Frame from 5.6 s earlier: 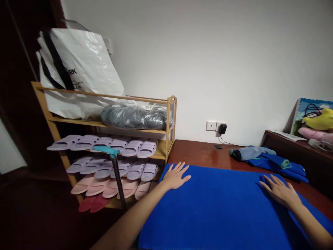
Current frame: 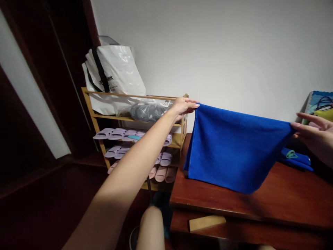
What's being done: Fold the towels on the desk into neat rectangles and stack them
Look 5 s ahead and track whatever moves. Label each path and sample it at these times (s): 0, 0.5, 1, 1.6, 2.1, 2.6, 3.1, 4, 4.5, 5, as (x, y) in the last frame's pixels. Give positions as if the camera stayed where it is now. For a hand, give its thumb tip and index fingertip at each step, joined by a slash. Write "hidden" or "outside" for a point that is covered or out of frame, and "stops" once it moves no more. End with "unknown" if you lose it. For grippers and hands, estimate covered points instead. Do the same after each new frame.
royal blue towel: (234, 148) (223, 143) (222, 145) (221, 146) (220, 139) (216, 157) (214, 170) (211, 178) stops
left hand: (199, 107)/(199, 103) (190, 103)/(192, 99) (190, 105)/(190, 102) (188, 110)/(190, 108) (186, 103)/(186, 104) unknown
right hand: (291, 126)/(294, 119) (275, 115)/(275, 115) (273, 118)/(273, 115) (271, 117)/(274, 115) (277, 111)/(280, 111) unknown

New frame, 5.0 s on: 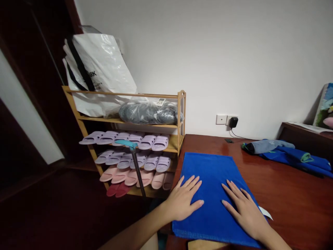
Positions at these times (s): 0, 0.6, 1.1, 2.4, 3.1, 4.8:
royal blue towel: (212, 191) (209, 170) (212, 180) (206, 156) (203, 149) (202, 148)
grey-blue towel with white lettering: (265, 146) (265, 146) (265, 146) (265, 146) (265, 146) (272, 142)
left hand: (204, 202)/(204, 182) (204, 191)/(206, 176) (202, 205)/(205, 185) (204, 174)/(203, 163) (201, 161)/(200, 154) (199, 155)/(199, 150)
right hand: (226, 205)/(223, 185) (213, 187)/(213, 174) (222, 204)/(220, 185) (214, 174)/(213, 165) (220, 163)/(218, 160) (283, 149)/(280, 146)

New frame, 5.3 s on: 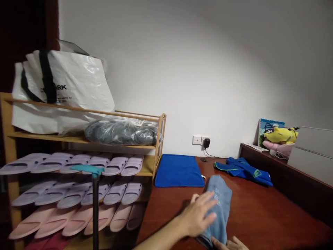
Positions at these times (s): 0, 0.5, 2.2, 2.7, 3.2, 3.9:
grey-blue towel with white lettering: (217, 208) (215, 212) (208, 227) (206, 231) (212, 236) (225, 234)
left hand: (211, 216)/(215, 202) outside/(225, 241) outside (182, 243)/(184, 214) (180, 240)/(182, 214) (180, 241)/(182, 215)

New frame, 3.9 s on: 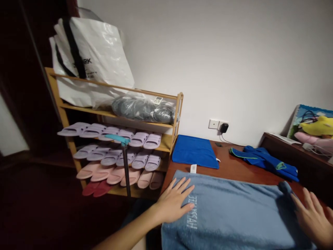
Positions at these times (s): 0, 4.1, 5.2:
grey-blue towel with white lettering: (234, 212) (230, 194) (227, 198)
left hand: (193, 208)/(195, 188) (177, 209)/(188, 190) (182, 163)/(183, 158)
right hand: (290, 209)/(286, 196) (255, 198)/(252, 186) (268, 181)/(272, 184)

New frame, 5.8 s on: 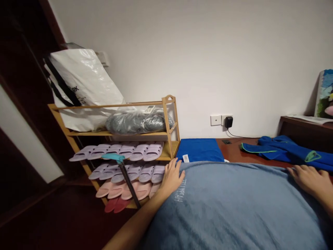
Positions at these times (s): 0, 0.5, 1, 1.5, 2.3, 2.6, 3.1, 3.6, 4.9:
grey-blue towel with white lettering: (239, 207) (238, 206) (236, 202) (237, 205) (238, 201) (242, 200) (241, 198) (246, 203) (247, 207)
left hand: (183, 171)/(183, 162) (186, 173)/(185, 164) (187, 176)/(192, 170) (189, 177)/(191, 167) (184, 173)/(185, 168) (175, 163)/(175, 163) (170, 160)/(170, 161) (186, 171)/(186, 163) (194, 171)/(198, 159)
right hand: (289, 171)/(294, 173) (252, 167)/(249, 158) (227, 163)/(228, 157) (218, 176)/(220, 164) (190, 174)/(190, 170) (190, 176)/(189, 167) unknown

